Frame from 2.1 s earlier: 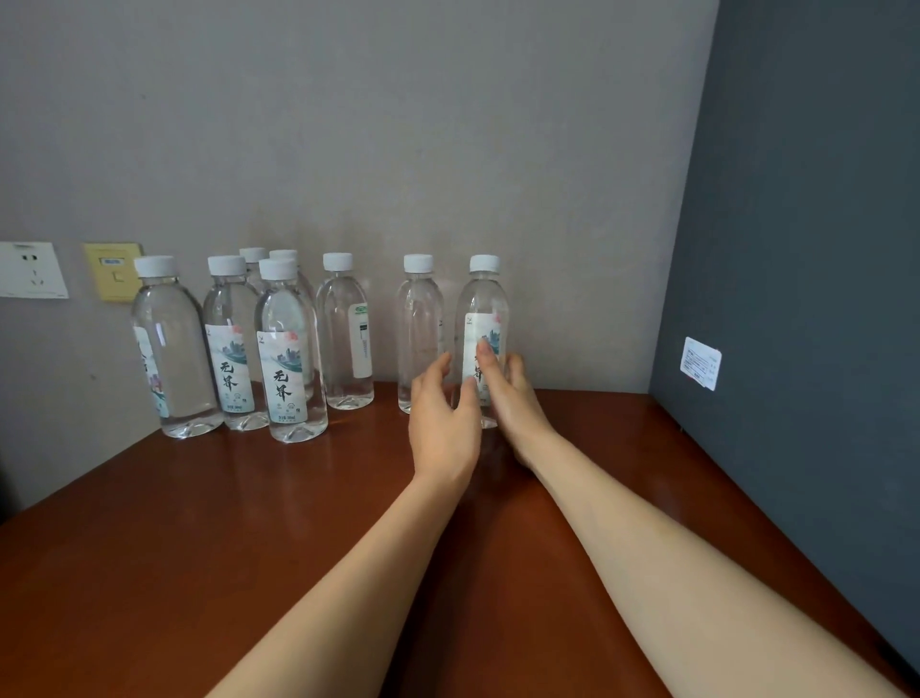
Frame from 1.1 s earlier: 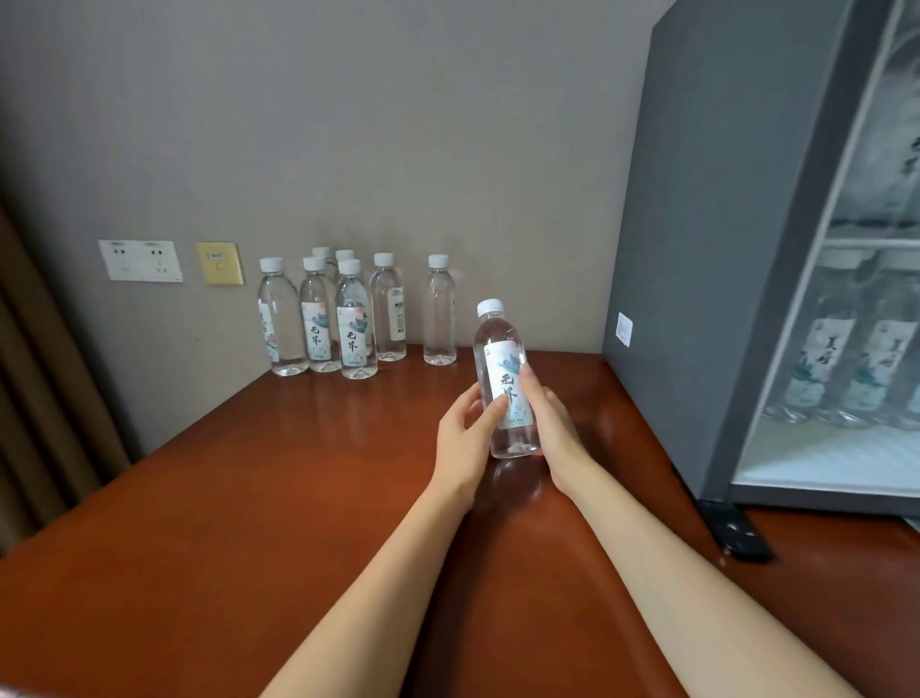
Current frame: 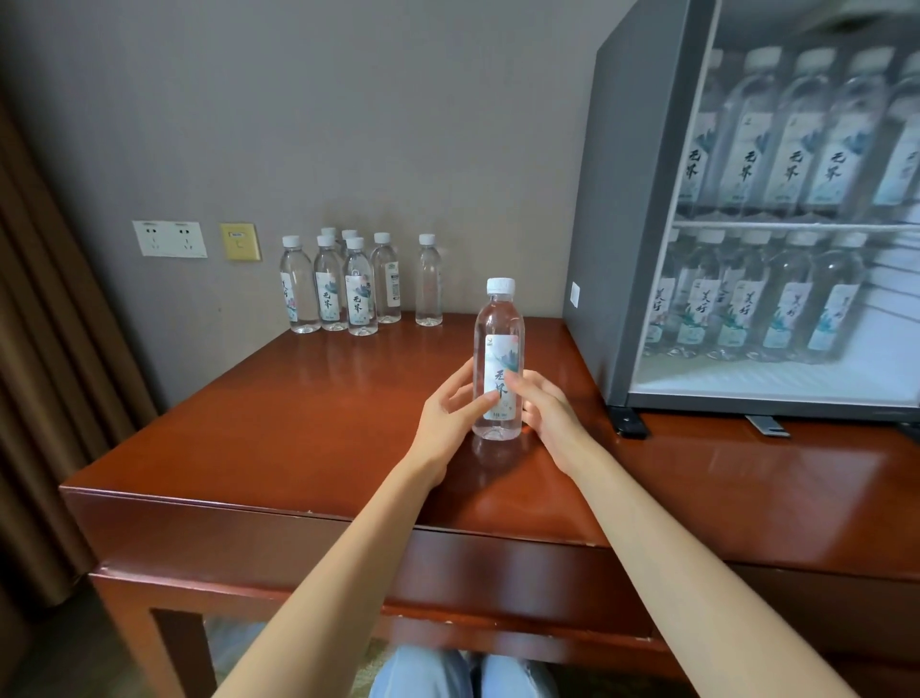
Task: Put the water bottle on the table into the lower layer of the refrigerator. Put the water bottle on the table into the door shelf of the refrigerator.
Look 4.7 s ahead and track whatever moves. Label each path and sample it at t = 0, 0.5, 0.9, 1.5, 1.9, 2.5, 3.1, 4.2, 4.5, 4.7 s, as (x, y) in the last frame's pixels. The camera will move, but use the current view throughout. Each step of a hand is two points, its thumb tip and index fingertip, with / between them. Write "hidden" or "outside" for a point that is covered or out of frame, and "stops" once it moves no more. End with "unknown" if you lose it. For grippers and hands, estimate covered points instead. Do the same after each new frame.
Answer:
clear water bottle with white cap: (499, 360) (528, 399) (641, 413) outside outside outside outside outside outside outside
left hand: (499, 395)/(490, 355) (531, 441)/(522, 396) (635, 454)/(623, 404) outside outside outside outside outside outside outside
right hand: (503, 376)/(494, 379) (523, 413)/(517, 400) (625, 428)/(611, 411) outside outside outside outside outside outside outside

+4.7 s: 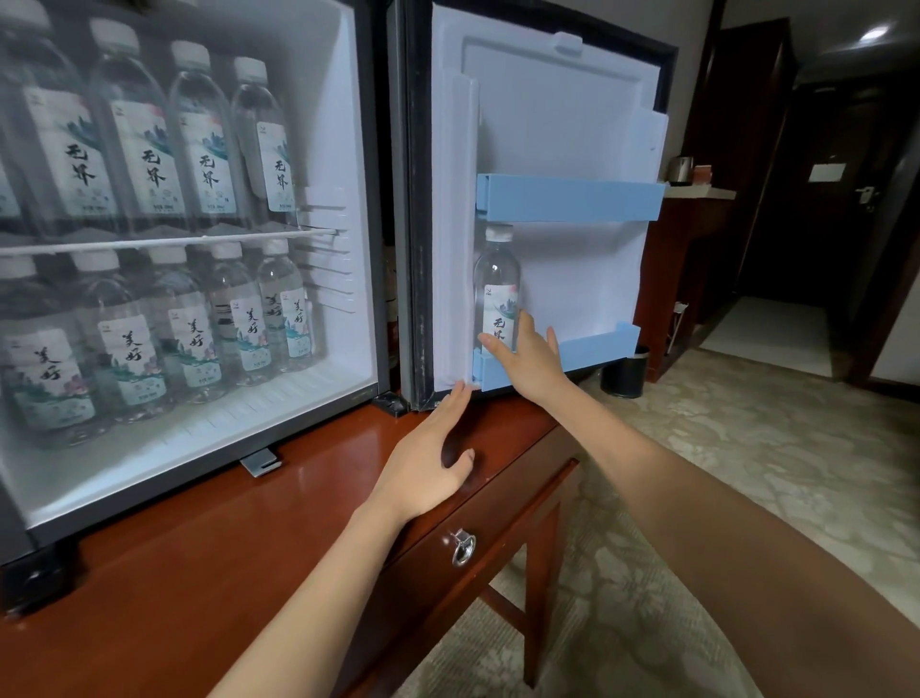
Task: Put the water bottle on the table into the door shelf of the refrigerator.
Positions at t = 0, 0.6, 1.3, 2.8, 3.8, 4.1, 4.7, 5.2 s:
left hand: (471, 450)/(474, 378) (317, 501)/(293, 431) outside unknown
right hand: (485, 329)/(511, 311) (404, 407)/(447, 366) outside outside outside outside outside outside

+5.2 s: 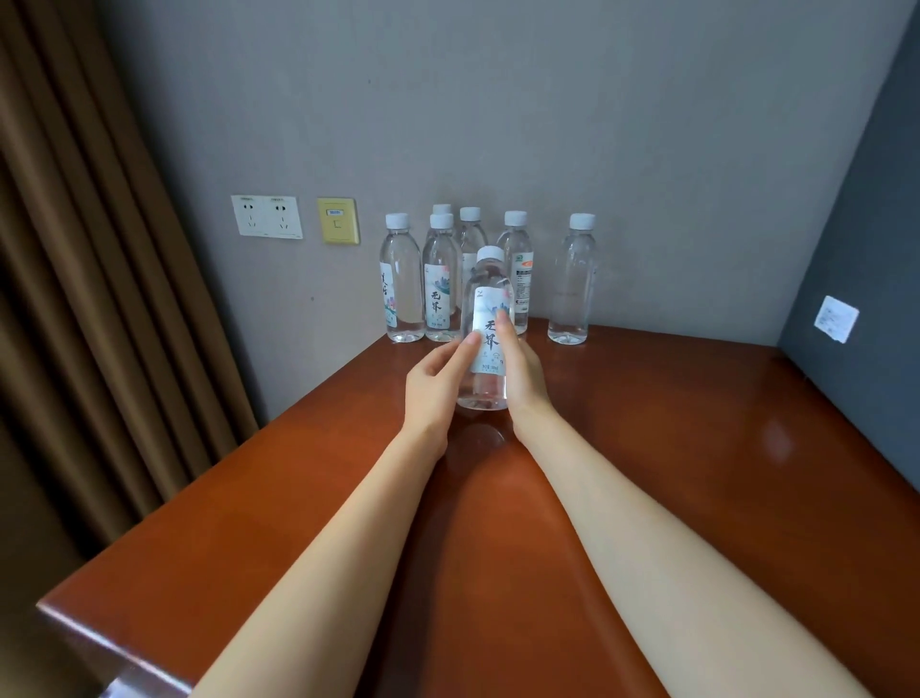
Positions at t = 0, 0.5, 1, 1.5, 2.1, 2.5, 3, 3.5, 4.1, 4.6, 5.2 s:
clear water bottle with white cap: (487, 330) (516, 387) (590, 458) (703, 550) outside outside hidden hidden hidden hidden hidden
left hand: (479, 338)/(484, 342) (508, 403)/(511, 406) (586, 503)/(581, 478) (723, 658)/(698, 588) outside unknown
right hand: (491, 315)/(472, 338) (523, 367)/(506, 397) (593, 433)/(581, 477) (711, 537)/(680, 573) outside outside unknown

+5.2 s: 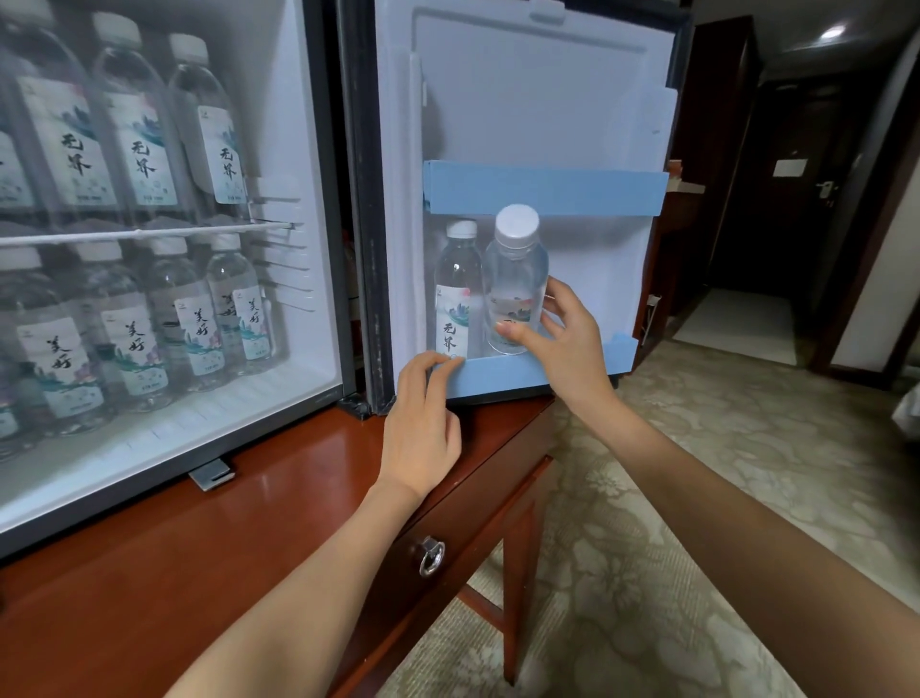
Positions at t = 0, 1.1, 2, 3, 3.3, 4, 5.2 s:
clear water bottle with white cap: (515, 285) (500, 300) (505, 300) hidden hidden hidden hidden
mini fridge door with blue shelves: (529, 202) (532, 202) (535, 201) (320, 267) stops
left hand: (439, 415)/(455, 362) (439, 418)/(452, 356) (434, 434)/(447, 356) outside unknown
right hand: (500, 325)/(522, 283) (485, 328)/(506, 304) (499, 331)/(536, 302) outside unknown

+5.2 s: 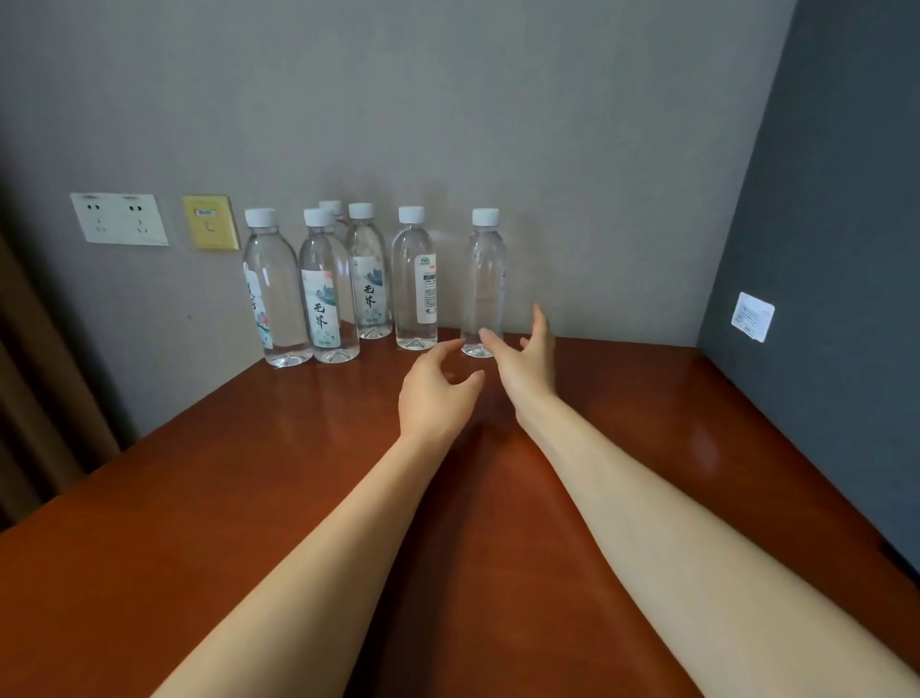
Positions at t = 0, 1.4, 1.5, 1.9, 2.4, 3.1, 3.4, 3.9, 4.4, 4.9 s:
clear water bottle with white cap: (483, 284) (475, 292) (469, 293) (468, 314) (475, 336) (526, 485) (615, 609) outside hidden hidden
left hand: (478, 369)/(462, 336) (474, 327)/(442, 300) (474, 322)/(445, 309) (473, 311)/(465, 338) (469, 353)/(483, 368) (525, 524)/(546, 534) (610, 664)/(637, 656) outside unknown
right hand: (481, 329)/(535, 303) (469, 302)/(466, 309) (464, 297)/(458, 312) (471, 293)/(451, 320) (472, 321)/(460, 341) (514, 448)/(502, 455) (581, 538)/(565, 543) outside unknown

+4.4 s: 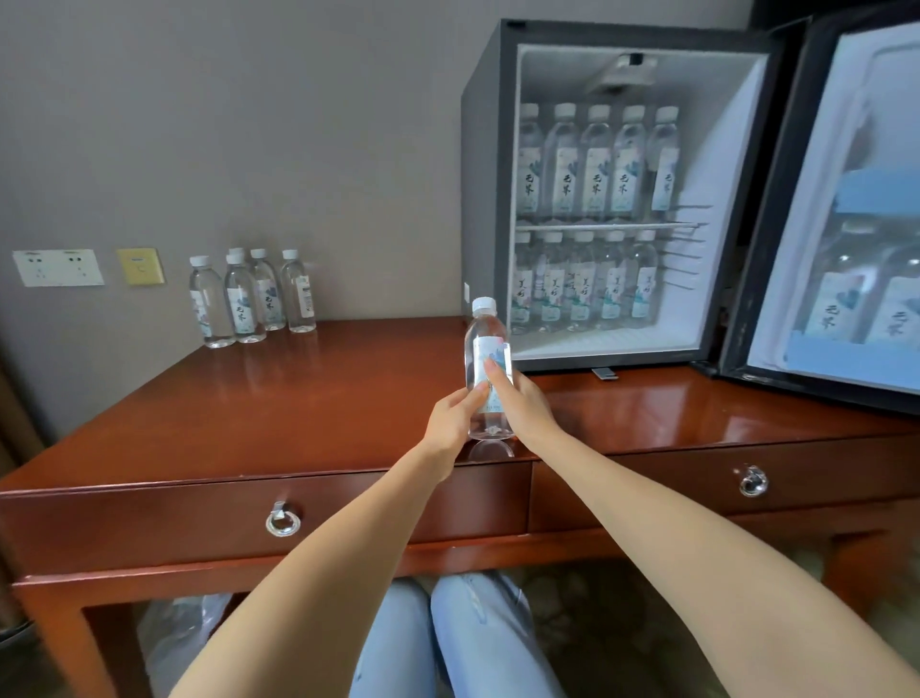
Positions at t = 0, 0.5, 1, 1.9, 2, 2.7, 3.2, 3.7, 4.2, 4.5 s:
clear water bottle with white cap: (489, 368) (626, 368) (740, 367) (804, 368) (803, 369) (904, 303) outside outside outside outside
mini fridge door with blue shelves: (855, 209) (855, 209) (855, 209) (855, 209) (855, 209) (855, 209) outside stops
left hand: (488, 386)/(498, 395) (625, 383)/(634, 392) (733, 383)/(746, 398) (779, 373)/(786, 340) (770, 369)/(787, 332) (803, 396)/(826, 335) (809, 398)/(832, 340) (823, 401)/(850, 343) stops
right hand: (485, 360)/(478, 374) (618, 362)/(617, 373) (732, 362)/(727, 375) (780, 380)/(791, 371) (781, 378)/(794, 372) (871, 318)/(891, 323) outside outside outside outside

